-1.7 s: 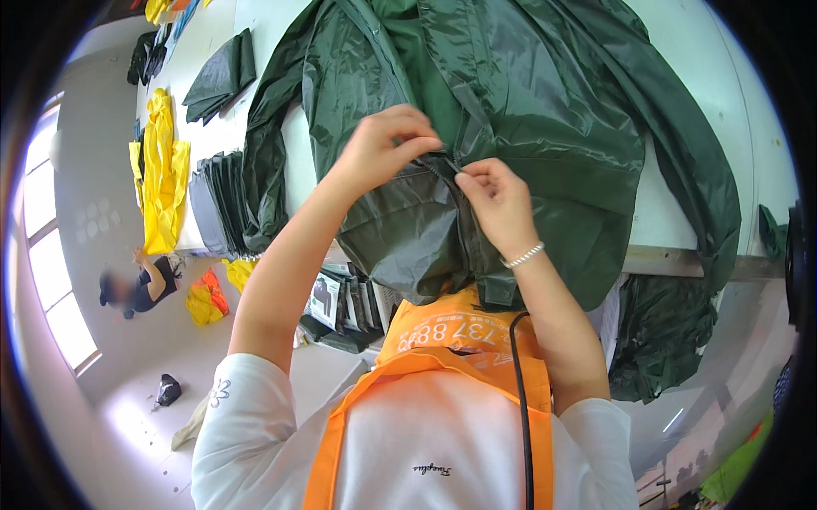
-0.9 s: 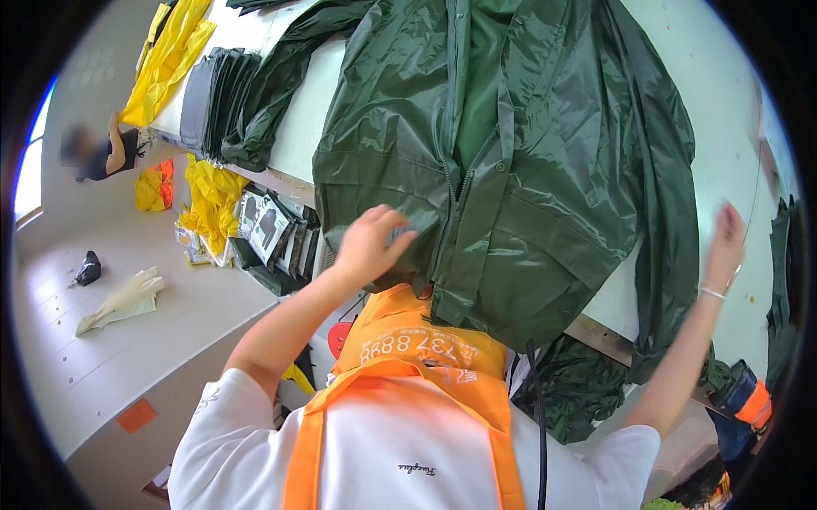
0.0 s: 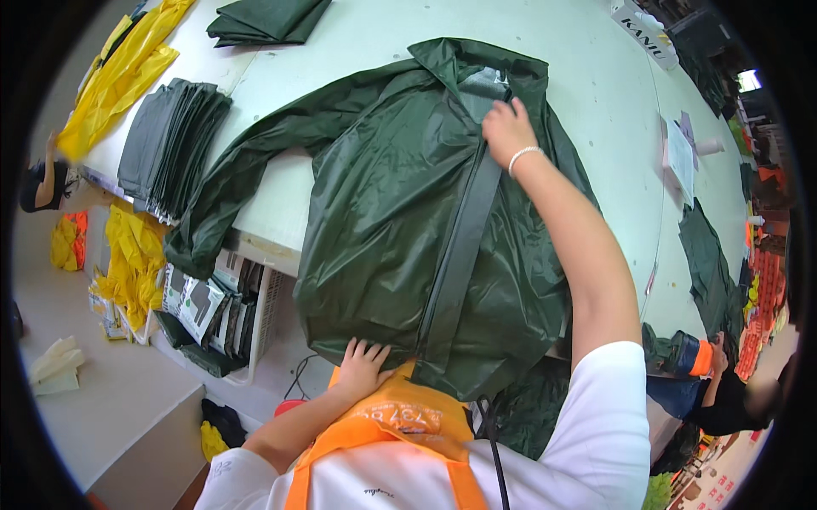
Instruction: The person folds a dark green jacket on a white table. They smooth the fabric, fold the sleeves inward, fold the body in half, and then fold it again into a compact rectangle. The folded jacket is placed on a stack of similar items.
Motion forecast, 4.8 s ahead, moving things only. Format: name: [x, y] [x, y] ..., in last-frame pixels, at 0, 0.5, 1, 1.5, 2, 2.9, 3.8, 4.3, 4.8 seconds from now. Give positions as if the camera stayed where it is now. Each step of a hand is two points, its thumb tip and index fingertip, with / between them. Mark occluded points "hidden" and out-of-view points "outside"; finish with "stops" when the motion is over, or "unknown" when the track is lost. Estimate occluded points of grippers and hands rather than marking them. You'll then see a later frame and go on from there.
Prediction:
dark green jacket: [440, 229] [443, 211] [448, 195] [460, 161] [457, 175] [451, 165] [450, 195] [446, 187] [462, 190]
left hand: [394, 377]/[388, 354] [465, 291]/[466, 251] [423, 68]/[413, 76] [464, 60]/[456, 60] [465, 120]/[444, 119] [466, 92]/[454, 113] [443, 194]/[438, 204] [425, 209]/[416, 185] [388, 150]/[376, 112]
right hand: [491, 135]/[489, 131] [492, 103]/[490, 103] [517, 76]/[526, 85] [519, 86]/[523, 90] [480, 132]/[487, 127] [461, 116]/[466, 120] [449, 201]/[450, 198] [454, 210]/[462, 208] [556, 207]/[583, 196]

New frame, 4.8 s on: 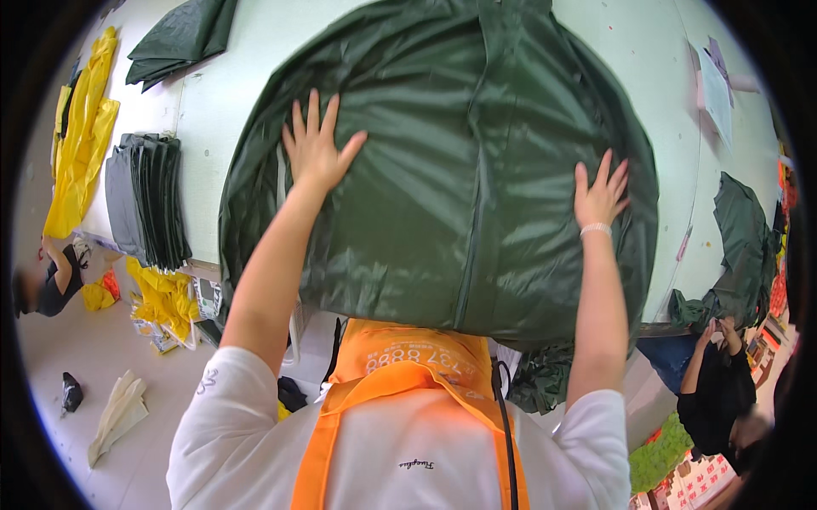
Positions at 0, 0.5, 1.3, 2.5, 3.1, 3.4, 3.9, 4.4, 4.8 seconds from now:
dark green jacket: [460, 166] [470, 152] [473, 165] [469, 179] [494, 209] [531, 199] [520, 198] [519, 221] [510, 228]
small thread snips: [683, 244] [683, 244] [683, 244] [683, 244] [683, 244] [683, 244] [678, 222] [546, 326] [522, 333]
left hand: [361, 137]/[334, 97] [474, 215]/[438, 214] [461, 203]/[454, 205] [451, 300]/[450, 296] [493, 322]/[490, 309] [501, 308]/[490, 304] [499, 312]/[487, 311] [508, 319]/[497, 313] [509, 319]/[498, 310]
right hand: [577, 167]/[609, 152] [484, 233]/[494, 230] [468, 219]/[475, 219] [495, 298]/[486, 301] [515, 303]/[533, 292] [591, 283]/[592, 277] [679, 226]/[687, 224] [553, 330]/[553, 319] [530, 332]/[530, 323]

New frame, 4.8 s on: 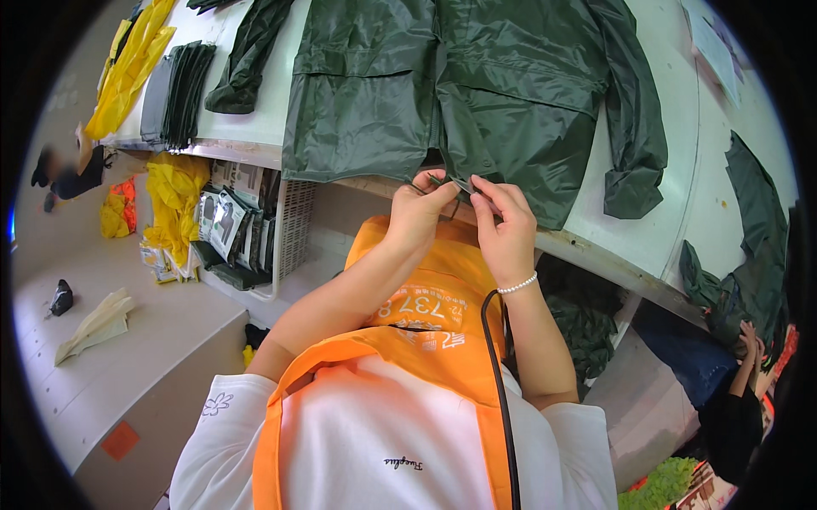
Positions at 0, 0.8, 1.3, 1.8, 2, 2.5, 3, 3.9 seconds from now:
dark green jacket: [447, 70] [447, 73] [441, 69] [425, 59] [424, 55] [436, 67] [387, 46] [374, 361]
small thread snips: [465, 187] [699, 199] [694, 207] [687, 217] stops
left hand: [456, 183]/[445, 175] [390, 194]/[396, 196] [398, 180]/[396, 187] [402, 172]/[405, 187] [401, 169]/[407, 184] [379, 187]/[382, 184] [397, 62]/[371, 53] [92, 429]/[100, 400]
right hand: [479, 197]/[478, 181] [696, 204]/[703, 201] [524, 170]/[530, 154] [423, 180]/[422, 171] [422, 181]/[421, 171] [447, 168]/[446, 157] [488, 80]/[499, 71] [628, 369]/[639, 358]

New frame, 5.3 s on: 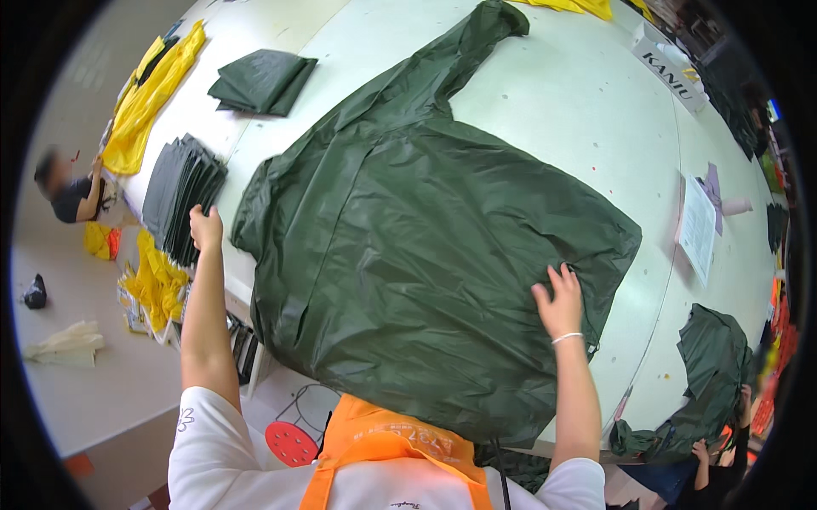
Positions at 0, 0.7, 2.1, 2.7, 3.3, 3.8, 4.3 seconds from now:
dark green jacket: [428, 261] [462, 238] [458, 262] [429, 265] [455, 305] [452, 240] [458, 249]
left hand: [215, 203]/[206, 203] [337, 77]/[327, 80] [297, 253]/[280, 229] [260, 311]/[258, 314] [225, 334]/[236, 330] [256, 214]/[259, 207] [263, 232]/[263, 241]
right hand: [546, 283]/[560, 262] [657, 231]/[661, 241] [578, 409]/[577, 413] [557, 422]/[560, 422] [529, 457]/[529, 454] [622, 360]/[621, 353] [600, 383]/[604, 384]

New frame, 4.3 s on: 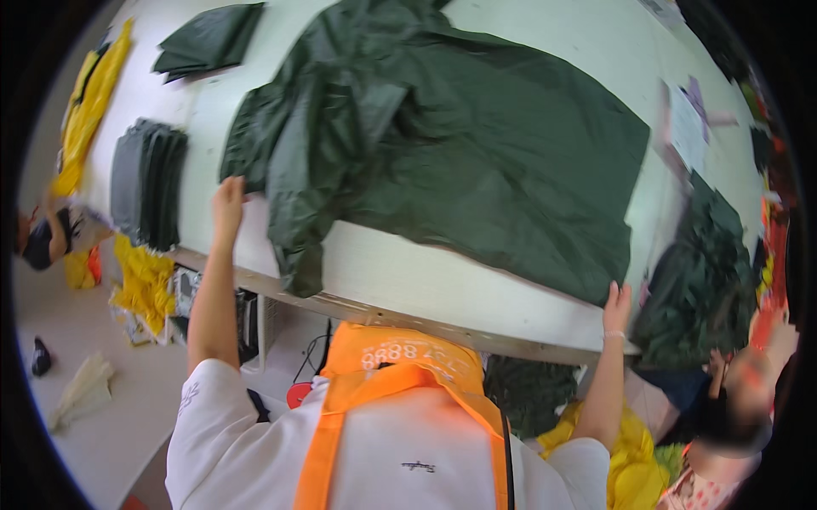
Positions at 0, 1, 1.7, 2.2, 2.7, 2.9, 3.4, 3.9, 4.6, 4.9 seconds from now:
dark green jacket: [453, 153] [433, 180] [464, 188] [468, 176] [457, 172] [453, 162] [450, 157] [448, 179] [419, 241] [375, 229]
left hand: [238, 183]/[240, 193] [252, 211]/[242, 215] [325, 209]/[338, 178] [416, 199]/[419, 161] [412, 204]/[424, 160] [410, 200]/[421, 156] [369, 36]/outside [268, 137]/[255, 112] [319, 285]/[301, 246] [324, 284]/[310, 249]
right hand: [614, 282]/[617, 283] [301, 267]/[308, 264] [609, 268]/[601, 278] [647, 283]/[640, 284] [627, 246]/[632, 251] [560, 240]/[573, 214] [584, 110]/[585, 72] [625, 230]/[622, 196] [543, 191]/[559, 209] [361, 4]/[370, 8]

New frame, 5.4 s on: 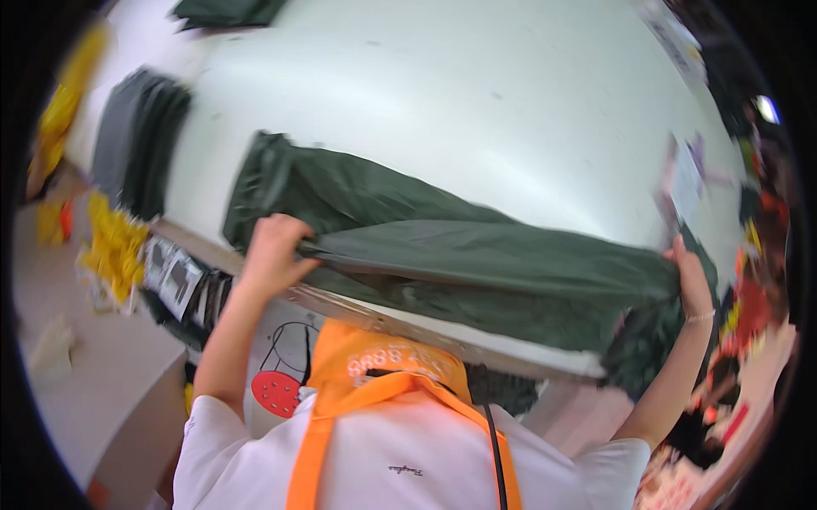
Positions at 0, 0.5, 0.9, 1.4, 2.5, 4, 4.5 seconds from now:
dark green jacket: [447, 255] [504, 302] [488, 282] [459, 255] [484, 265] [407, 225] [394, 221]
left hand: [312, 261]/[307, 237] [270, 147]/[275, 132] [261, 157]/[277, 151] [359, 216]/[359, 163] [512, 316]/[535, 278] [454, 214]/[451, 222] [437, 192]/[449, 209]
right hand: [675, 239]/[662, 263] [615, 496]/[626, 488] [668, 391]/[665, 381] [604, 295]/[607, 295] [594, 327]/[598, 325] [427, 258]/[461, 226] [505, 217]/[524, 194]

